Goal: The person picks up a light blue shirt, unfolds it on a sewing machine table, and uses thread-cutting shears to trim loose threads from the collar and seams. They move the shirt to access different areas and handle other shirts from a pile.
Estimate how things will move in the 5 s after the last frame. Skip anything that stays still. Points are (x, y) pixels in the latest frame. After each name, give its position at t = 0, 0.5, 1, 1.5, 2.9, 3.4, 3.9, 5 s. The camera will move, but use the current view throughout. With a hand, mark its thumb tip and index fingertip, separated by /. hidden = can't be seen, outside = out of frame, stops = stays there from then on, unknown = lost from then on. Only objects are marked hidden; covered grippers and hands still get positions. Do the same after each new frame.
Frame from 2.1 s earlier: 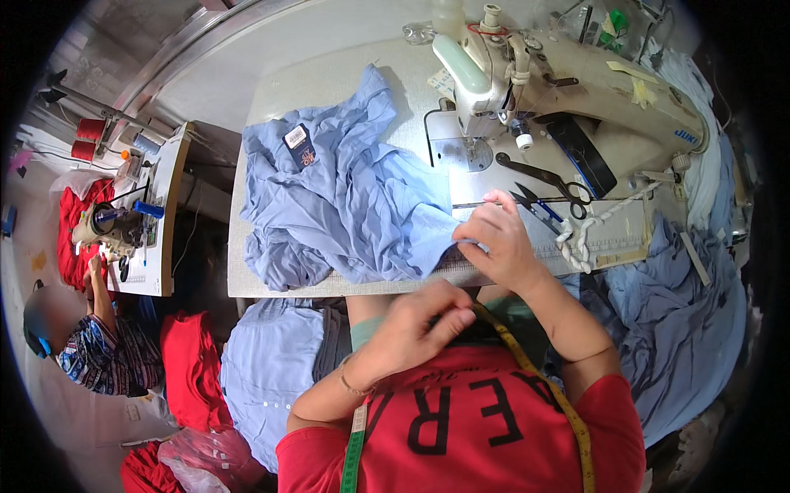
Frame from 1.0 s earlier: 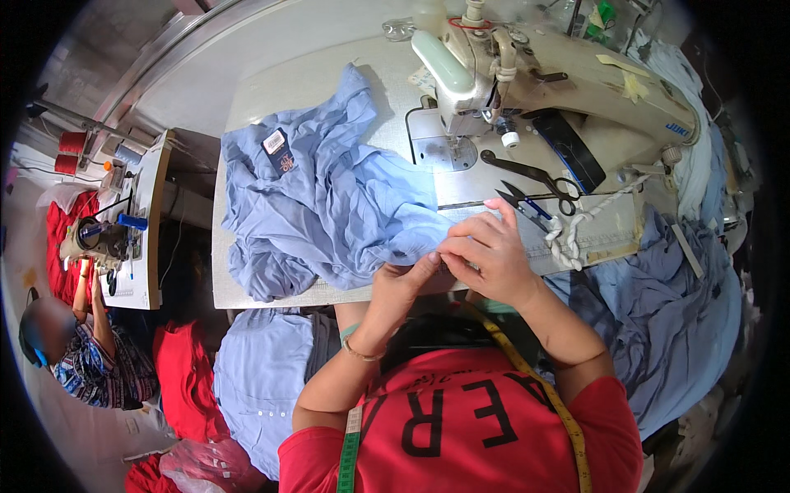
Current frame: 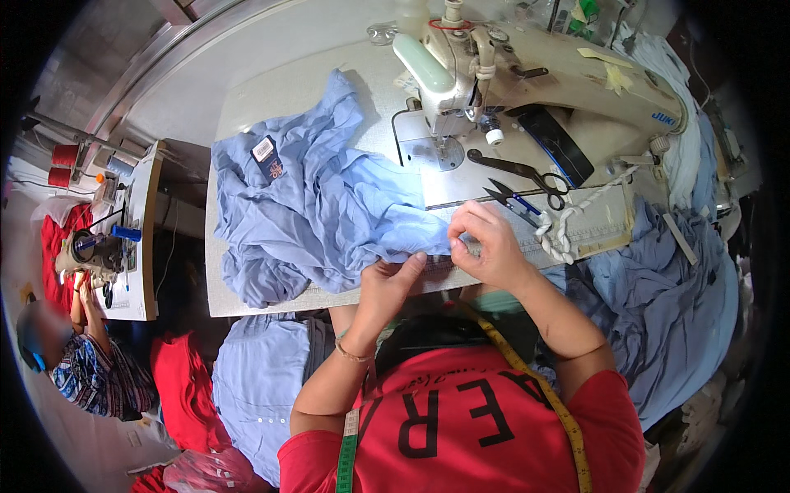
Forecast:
left hand: (419, 255)/(421, 250) (399, 249)/(401, 236) (431, 274)/(425, 260) (408, 236)/(414, 233) (411, 237)/(413, 234) (406, 235)/(409, 230) (418, 242)/(415, 234) (414, 272)/(413, 255)
right hand: (457, 245)/(459, 243) (481, 215)/(485, 204) (431, 240)/(431, 233) (438, 230)/(429, 221) (428, 240)/(428, 232) (447, 227)/(451, 219) (433, 233)/(435, 226) (435, 234)/(430, 224)

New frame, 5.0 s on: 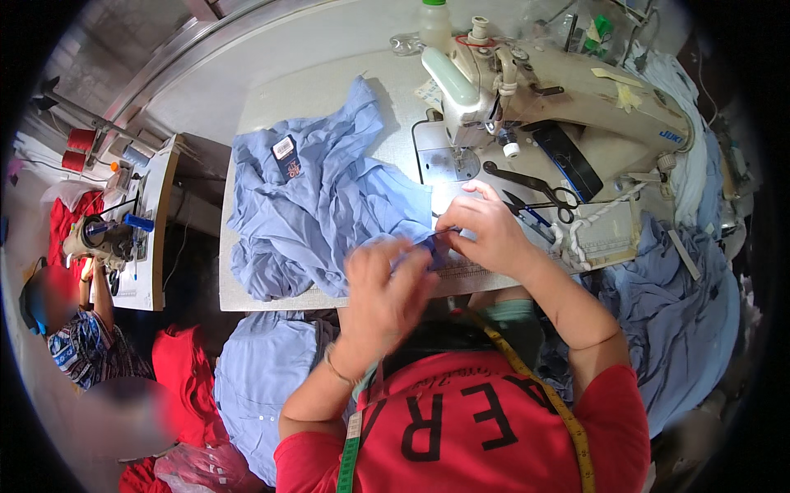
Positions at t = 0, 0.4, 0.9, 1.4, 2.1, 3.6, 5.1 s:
left hand: (424, 277)/(424, 260) (425, 248)/(440, 262) (430, 252)/(440, 257) (430, 248)/(440, 250) (435, 253)/(439, 250) (435, 252)/(439, 254) (429, 226)/(424, 224)
right hand: (445, 241)/(442, 231) (454, 257)/(445, 254) (442, 251)/(443, 239) (453, 247)/(453, 239) (449, 248)/(451, 242) (449, 255)/(450, 246) (443, 231)/(440, 228)

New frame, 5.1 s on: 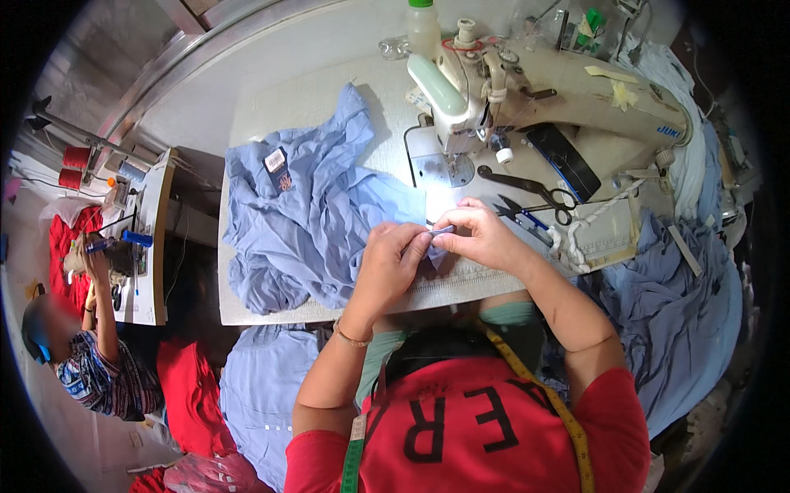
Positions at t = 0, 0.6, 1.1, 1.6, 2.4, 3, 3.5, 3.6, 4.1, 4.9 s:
blue-handled thread snips: (523, 214) (523, 214) (523, 214) (523, 214) (523, 214) (523, 214) (523, 214) (523, 214) (523, 214) (485, 231)
left hand: (427, 235)/(421, 233) (422, 233)/(423, 242) (419, 235)/(420, 249) (420, 236)/(421, 244) (427, 238)/(423, 244) (422, 238)/(421, 242) (428, 234)/(427, 240) (427, 236)/(424, 241) (424, 245)/(424, 248) (429, 243)/(431, 247)
right hand: (441, 239)/(438, 235) (440, 239)/(439, 229) (440, 242)/(441, 233) (439, 244)/(440, 239) (436, 243)/(438, 236) (454, 243)/(455, 242) (447, 251)/(449, 247) (449, 235)/(449, 228) (438, 243)/(433, 227) (522, 210)/(511, 195)

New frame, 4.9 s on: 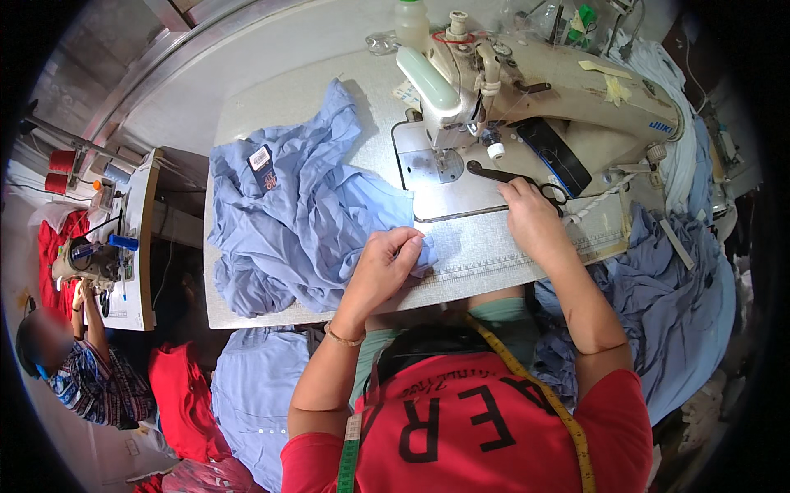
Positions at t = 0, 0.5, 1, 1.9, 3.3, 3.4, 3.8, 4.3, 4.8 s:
blue-handled thread snips: (475, 227) (445, 241) (440, 241) (456, 233) (463, 218) (474, 211) (461, 244) (443, 265) (460, 244)
right hand: (512, 205)/(500, 190) (448, 251)/(444, 232) (449, 252)/(446, 235) (456, 234)/(445, 227) (446, 226)/(455, 213) (451, 218)/(464, 208) (445, 255)/(450, 227) (440, 259)/(442, 245) (436, 252)/(437, 244)

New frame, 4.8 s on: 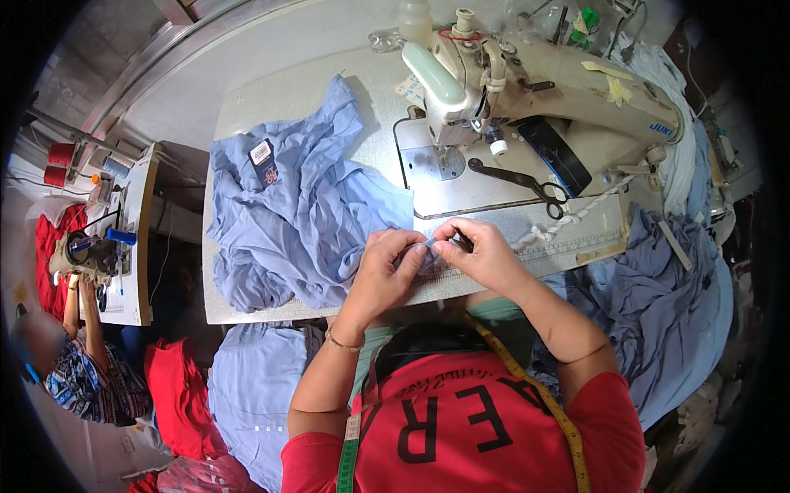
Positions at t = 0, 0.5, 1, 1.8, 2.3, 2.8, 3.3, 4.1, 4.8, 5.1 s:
blue-handled thread snips: (462, 242) (458, 257) (448, 245) (462, 242) (463, 252) (446, 266) (432, 250) (430, 245) (469, 196) (496, 199)
left hand: (423, 251)/(421, 246) (413, 263)/(416, 254) (412, 264)/(408, 262) (419, 264)/(413, 247) (419, 256)/(419, 256) (417, 246)/(424, 246) (416, 249)/(418, 246) (416, 246)/(418, 249) (418, 249)/(419, 252) (421, 254)/(421, 255)
right hand: (437, 249)/(439, 242) (440, 262)/(438, 247) (426, 264)/(424, 261) (436, 257)/(434, 252) (441, 258)/(439, 245) (445, 276)/(448, 259) (434, 260)/(443, 251) (432, 254)/(444, 247) (482, 208)/(474, 194) (441, 250)/(434, 238)

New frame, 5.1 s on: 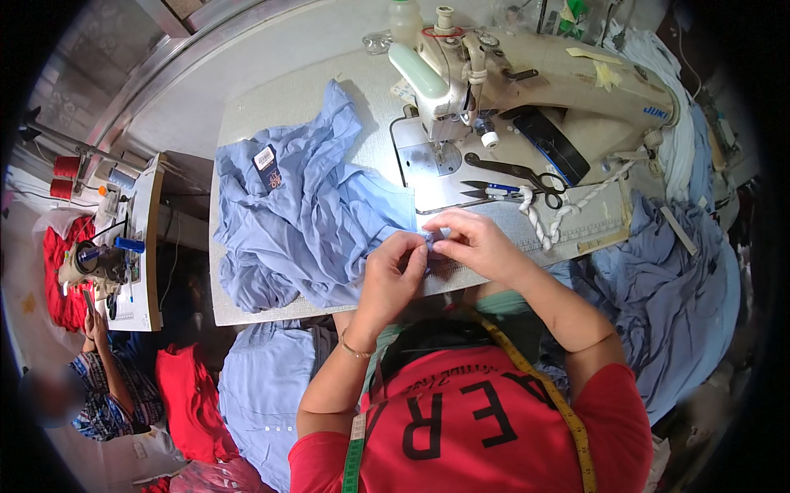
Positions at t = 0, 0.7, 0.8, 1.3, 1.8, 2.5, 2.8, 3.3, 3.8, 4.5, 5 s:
right hand: (441, 244)/(434, 233) (440, 241)/(431, 236) (440, 237)/(431, 232) (434, 238)/(430, 228) (437, 242)/(432, 233) (441, 232)/(442, 220) (450, 233)/(452, 223) (442, 235)/(444, 228) (444, 248)/(438, 238) (442, 243)/(444, 235) (444, 248)/(447, 242)

